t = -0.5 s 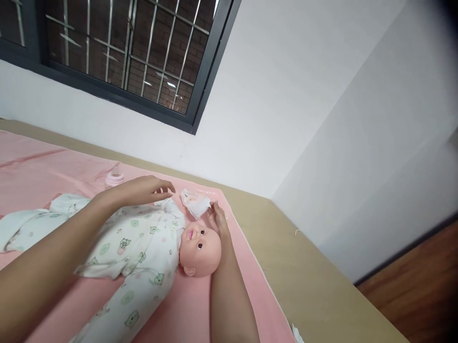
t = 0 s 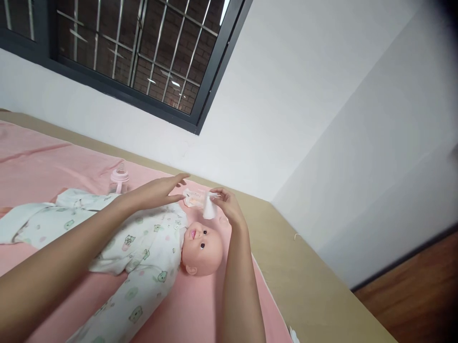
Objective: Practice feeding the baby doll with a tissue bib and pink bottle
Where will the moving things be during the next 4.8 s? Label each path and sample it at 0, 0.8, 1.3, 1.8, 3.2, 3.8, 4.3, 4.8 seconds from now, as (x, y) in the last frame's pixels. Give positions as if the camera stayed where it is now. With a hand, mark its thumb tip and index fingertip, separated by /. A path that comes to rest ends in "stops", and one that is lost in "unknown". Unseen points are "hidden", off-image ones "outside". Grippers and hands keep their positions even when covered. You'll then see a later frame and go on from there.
white tissue: (209, 206) (195, 210) (178, 241) (176, 248) (182, 234) (181, 234) (183, 235) (181, 229)
left hand: (185, 196)/(189, 175) (195, 204)/(196, 202) (192, 229)/(183, 229) (190, 233)/(183, 233) (186, 221)/(196, 223) (189, 223)/(198, 226) (189, 226)/(197, 228) (189, 218)/(194, 221)
right hand: (209, 198)/(210, 193) (214, 189)/(214, 176) (214, 202)/(211, 197) (205, 212)/(203, 209) stops

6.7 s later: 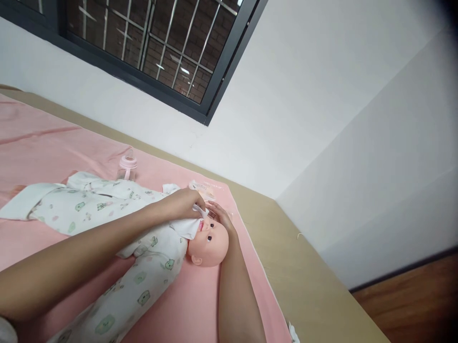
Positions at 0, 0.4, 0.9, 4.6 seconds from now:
white tissue: (188, 226) (191, 225) (189, 231) (202, 189)
left hand: (199, 214)/(204, 213) (201, 213)/(206, 211) (200, 221)/(207, 220) (135, 164)/(136, 152)
right hand: (211, 206)/(210, 202) (211, 206)/(210, 202) (211, 206)/(210, 202) (230, 214)/(239, 210)

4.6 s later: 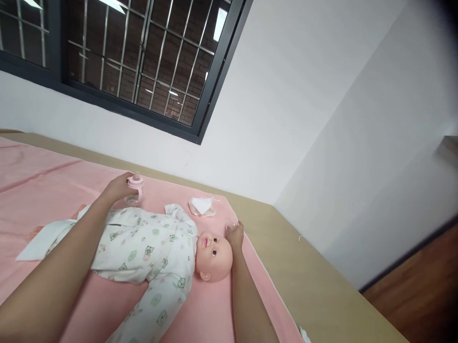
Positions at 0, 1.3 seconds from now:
pink baby bottle: (134, 188) (199, 206)
clear bottle cap: (231, 227) (205, 188)
left hand: (138, 192)/(138, 179) (198, 212)/(203, 190)
right hand: (231, 226)/(239, 221) (214, 202)/(214, 184)

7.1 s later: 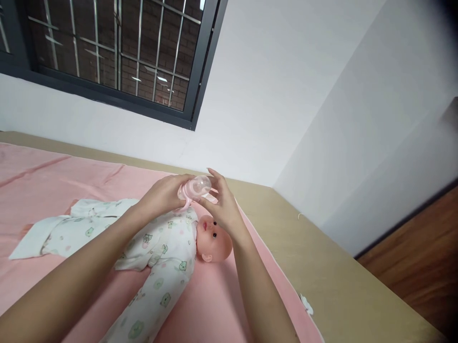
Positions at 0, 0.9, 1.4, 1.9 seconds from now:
pink baby bottle: (189, 191) (132, 182) (131, 183) hidden
clear bottle cap: (203, 185) (229, 210) stops
left hand: (181, 199)/(197, 184) (138, 183)/(133, 171) (132, 191)/(131, 174) (150, 174)/(140, 158)
right hand: (194, 197)/(206, 168) (229, 212)/(233, 200) (229, 206)/(239, 202) (234, 206)/(242, 203)

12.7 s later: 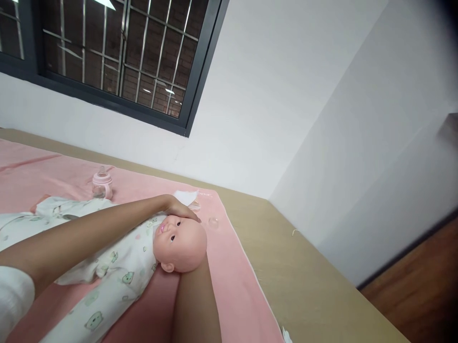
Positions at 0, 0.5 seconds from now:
left hand: (202, 224)/(196, 233) (201, 235)/(200, 240)

